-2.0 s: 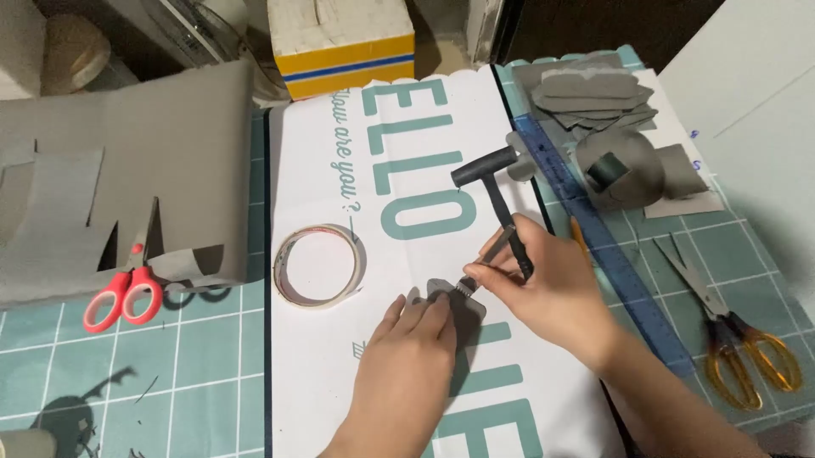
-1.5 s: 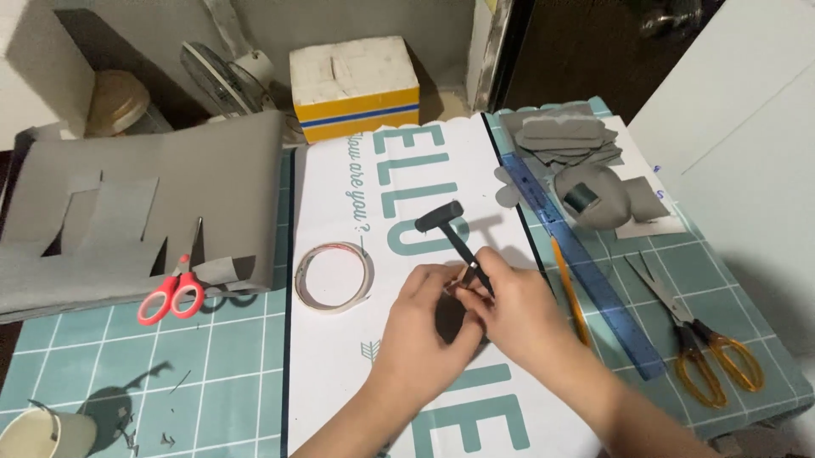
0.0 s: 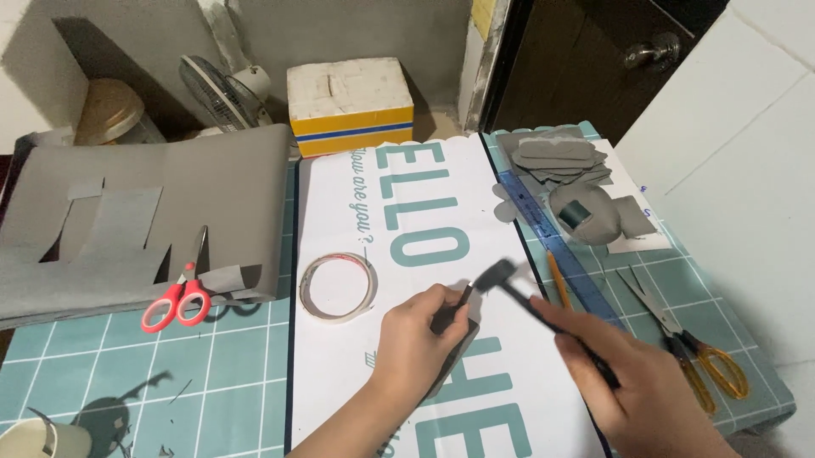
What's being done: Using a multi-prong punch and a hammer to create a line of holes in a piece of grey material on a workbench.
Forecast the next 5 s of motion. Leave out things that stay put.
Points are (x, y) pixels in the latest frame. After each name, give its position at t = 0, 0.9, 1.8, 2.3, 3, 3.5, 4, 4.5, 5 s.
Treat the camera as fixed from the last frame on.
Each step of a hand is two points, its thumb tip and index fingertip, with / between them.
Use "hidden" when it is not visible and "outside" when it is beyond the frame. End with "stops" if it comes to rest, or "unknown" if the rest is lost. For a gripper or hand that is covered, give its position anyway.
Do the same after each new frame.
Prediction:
small black hammer: (535, 309) (519, 321) (526, 303) (518, 305) (646, 294) (531, 312) stops
right hand: (568, 351)/(540, 303) (556, 361)/(535, 321) (563, 353)/(549, 310) (559, 353)/(540, 313) (655, 340)/(664, 311) (568, 348)/(549, 303) (560, 350)/(545, 309) (563, 348)/(544, 315) (557, 349)/(541, 309)

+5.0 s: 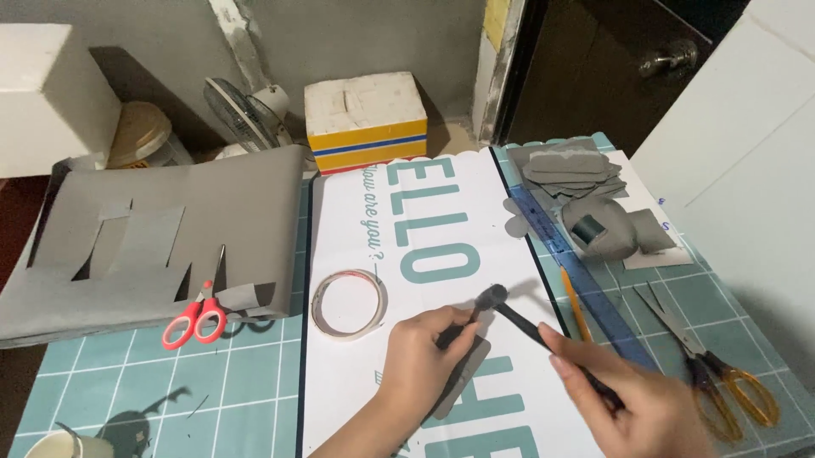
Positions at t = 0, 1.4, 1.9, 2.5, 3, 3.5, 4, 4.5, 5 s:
small black hammer: (532, 332) (557, 338) (567, 314) (534, 320) (536, 322) (577, 302) (638, 315) (562, 314) (526, 320)
right hand: (565, 370)/(548, 329) (587, 375)/(569, 331) (588, 360)/(580, 320) (580, 361)/(555, 323) (578, 364)/(556, 322) (613, 347)/(600, 314) (659, 352)/(666, 322) (588, 355)/(579, 322) (572, 367)/(541, 324)

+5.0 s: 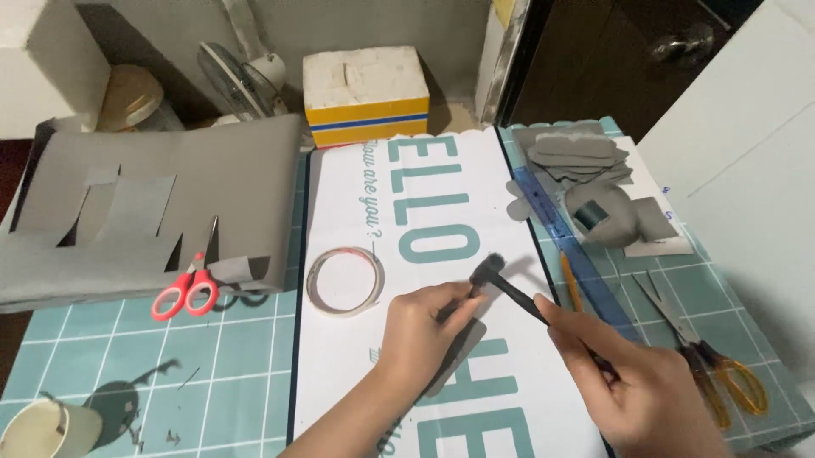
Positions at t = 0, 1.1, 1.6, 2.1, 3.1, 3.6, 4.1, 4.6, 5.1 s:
small black hammer: (526, 303) (527, 307) (531, 310) (529, 319) (560, 313) (517, 287) (499, 281) stops
metal multi-prong punch: (463, 299) (461, 299) (462, 300) (457, 303) (465, 306) (463, 302) (478, 292) (508, 275) (500, 287)
grey scalloped material piece: (456, 354) (456, 354) (456, 354) (456, 354) (456, 354) (456, 354) (458, 326) (433, 331) (433, 331)
left hand: (479, 302)/(474, 293) (480, 304)/(475, 297) (481, 304)/(475, 299) (476, 305)/(475, 290) (475, 308)/(475, 298) (475, 311)/(473, 299) (442, 348)/(446, 301) (462, 377)/(459, 334) (465, 373)/(461, 328)
right hand: (570, 351)/(541, 307) (600, 358)/(573, 311) (588, 363)/(560, 314) (593, 362)/(575, 312) (580, 345)/(565, 317) (533, 324)/(534, 300) (473, 295)/(471, 294) (509, 262)/(506, 273) (495, 283)/(496, 294)

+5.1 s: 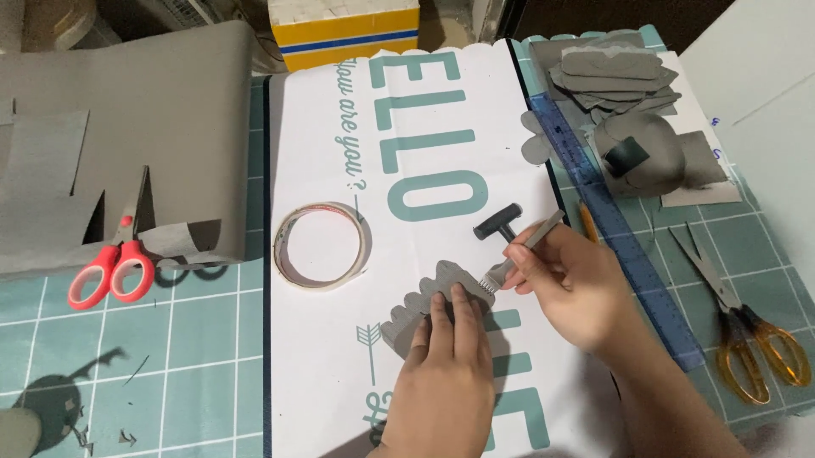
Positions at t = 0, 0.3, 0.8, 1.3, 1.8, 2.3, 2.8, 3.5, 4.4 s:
metal multi-prong punch: (520, 253) (517, 252) (516, 253) (519, 262) (519, 256) (542, 242) (524, 249) (518, 252) (517, 261)
right hand: (514, 249)/(513, 261) (511, 251)/(511, 258) (509, 253)/(512, 262) (508, 269)/(512, 273) (505, 266)/(512, 281) (534, 242)/(534, 256) (516, 249)/(515, 265) (510, 254)/(510, 264) (500, 268)/(526, 279)

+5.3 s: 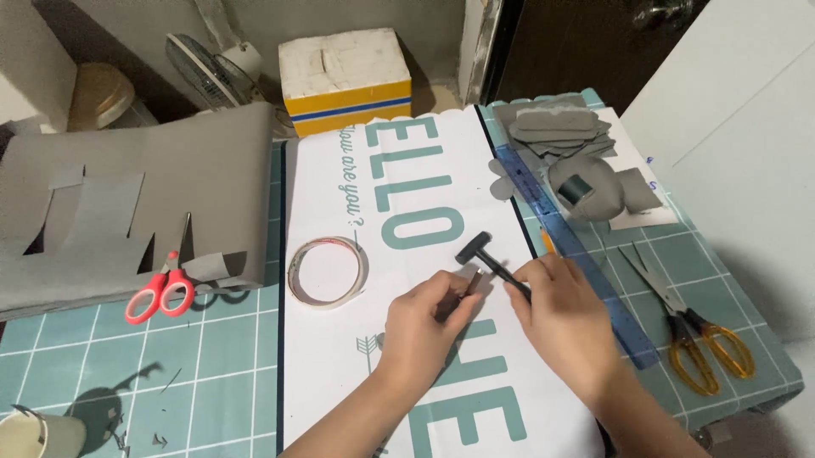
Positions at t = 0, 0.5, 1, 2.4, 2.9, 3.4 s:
small black hammer: (502, 272) (559, 294) (533, 290) (575, 300) (615, 293) (638, 305)
right hand: (512, 286)/(526, 284) (584, 336)/(564, 288) (582, 336)/(554, 287) (593, 380)/(591, 318) (621, 372)/(615, 328) (617, 348)/(629, 377)

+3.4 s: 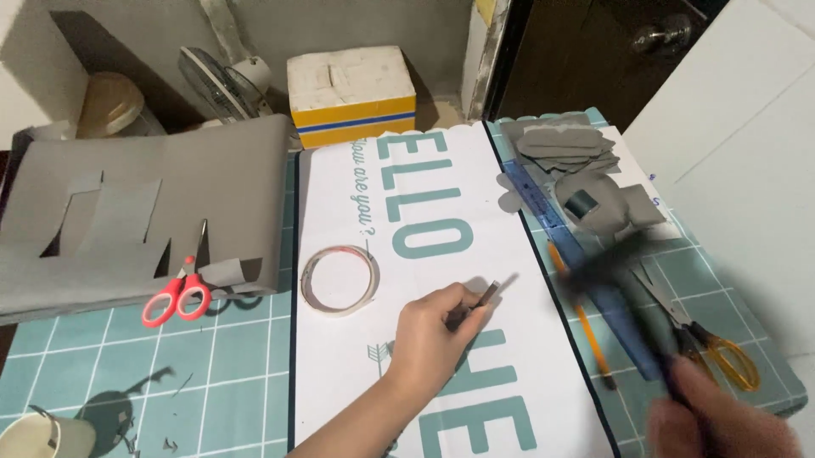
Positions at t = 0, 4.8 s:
small black hammer: (643, 316) (542, 319)
metal multi-prong punch: (481, 299) (463, 309)
right hand: (623, 357)/(635, 386) (594, 367)/(586, 351)

